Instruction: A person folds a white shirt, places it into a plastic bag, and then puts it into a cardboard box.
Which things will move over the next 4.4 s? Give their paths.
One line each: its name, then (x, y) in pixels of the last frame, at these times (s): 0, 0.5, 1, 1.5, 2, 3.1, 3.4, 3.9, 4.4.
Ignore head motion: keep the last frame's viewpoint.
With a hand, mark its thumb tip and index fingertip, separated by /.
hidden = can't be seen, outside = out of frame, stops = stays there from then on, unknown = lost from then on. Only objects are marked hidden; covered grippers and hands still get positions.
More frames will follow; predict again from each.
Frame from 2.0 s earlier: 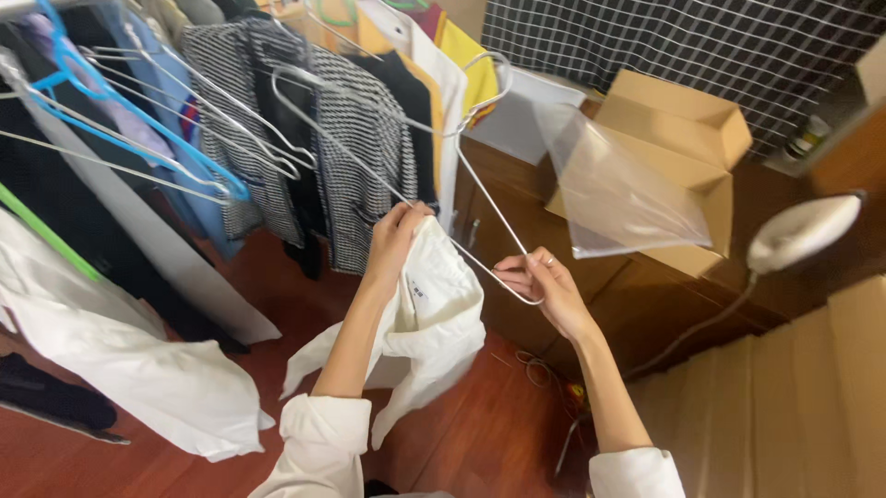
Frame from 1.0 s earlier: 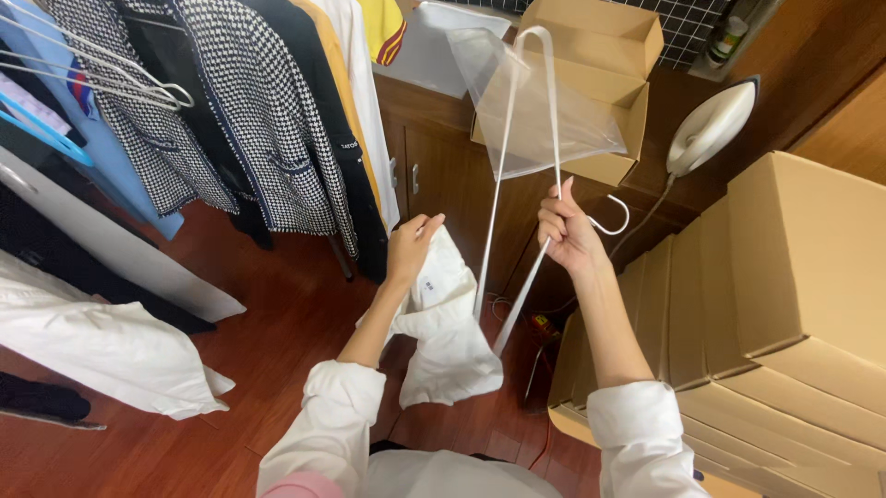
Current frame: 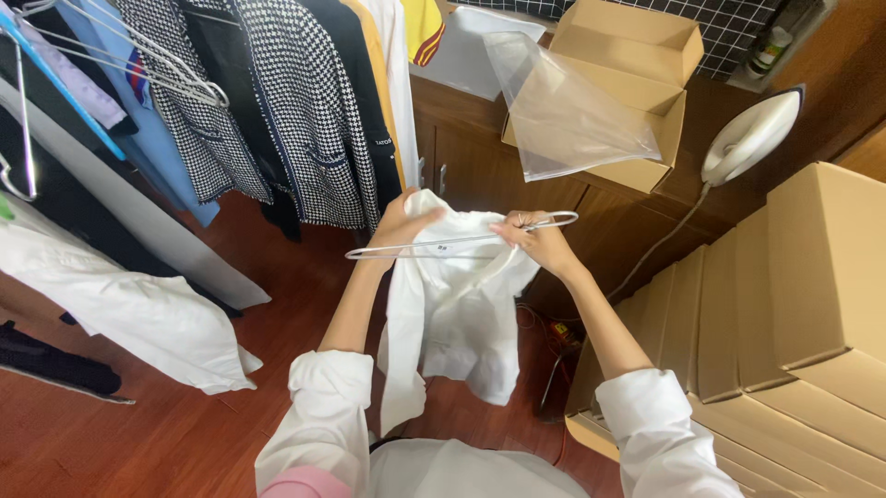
white shirt: (457, 304) (511, 291) (473, 282) (481, 284) (467, 281) (384, 251) (333, 191) (260, 88) (261, 99)
white wire hanger: (464, 242) (483, 226) (516, 252) (486, 235) (494, 218) (318, 127) (242, 55) outside outside
left hand: (445, 207)/(430, 204) (417, 224)/(413, 216) (417, 212)/(420, 209) (385, 220)/(380, 206) (468, 225)/(449, 228) (299, 154)/(275, 144) (260, 87)/(237, 83) outside outside
right hand: (492, 229)/(512, 250) (515, 211)/(537, 237) (539, 241)/(550, 250) (523, 209)/(534, 222) (485, 208)/(501, 214) (418, 180)/(426, 186) (351, 115)/(358, 121) (289, 28)/(297, 35) (281, 34)/(284, 28)

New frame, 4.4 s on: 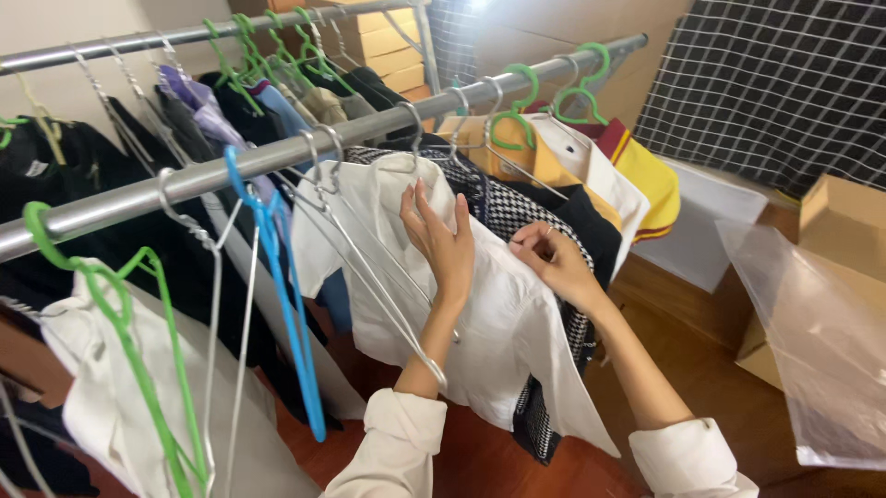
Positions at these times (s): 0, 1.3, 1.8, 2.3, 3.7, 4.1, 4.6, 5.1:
white shirt: (464, 304) (520, 321) stops
clear plastic zip bag: (817, 353) (829, 361) (814, 345) (810, 333) (800, 328) outside (845, 378) (842, 414)
left hand: (463, 199)/(423, 181) (769, 413)/(762, 403) (778, 375)/(773, 383) (722, 313)/(707, 291) (693, 266)/(697, 268) (805, 217)/(754, 178) (774, 238)/(768, 242) (787, 290)/(750, 274)
right hand: (514, 252)/(516, 244) (819, 458)/(803, 460) (827, 409)/(818, 411) outside outside outside outside outside

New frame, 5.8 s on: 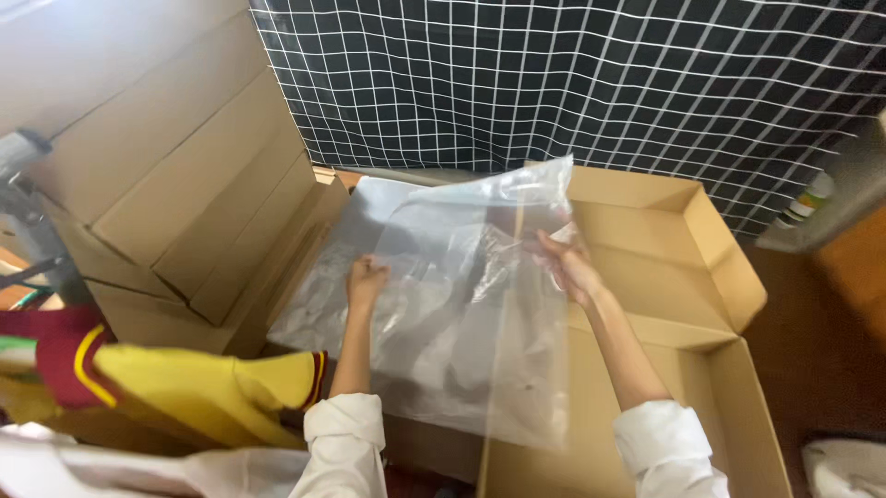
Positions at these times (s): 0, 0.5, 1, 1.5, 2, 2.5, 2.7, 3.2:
clear plastic zip bag: (457, 304) (402, 268) (390, 290) (394, 285) (389, 282) (389, 274) stops
left hand: (390, 267)/(377, 259) (344, 233)/(326, 218) (403, 296)/(387, 280) (379, 285)/(365, 271) (338, 315)/(328, 307) (348, 307)/(340, 297) (369, 285)/(365, 273) (511, 249)/(497, 266)
right hand: (537, 239)/(566, 222) (464, 244)/(494, 205) (433, 291)/(454, 271) (471, 277)/(465, 262) (440, 285)/(467, 269) (435, 277)/(450, 252) (455, 263)/(450, 252) (690, 302)/(693, 290)

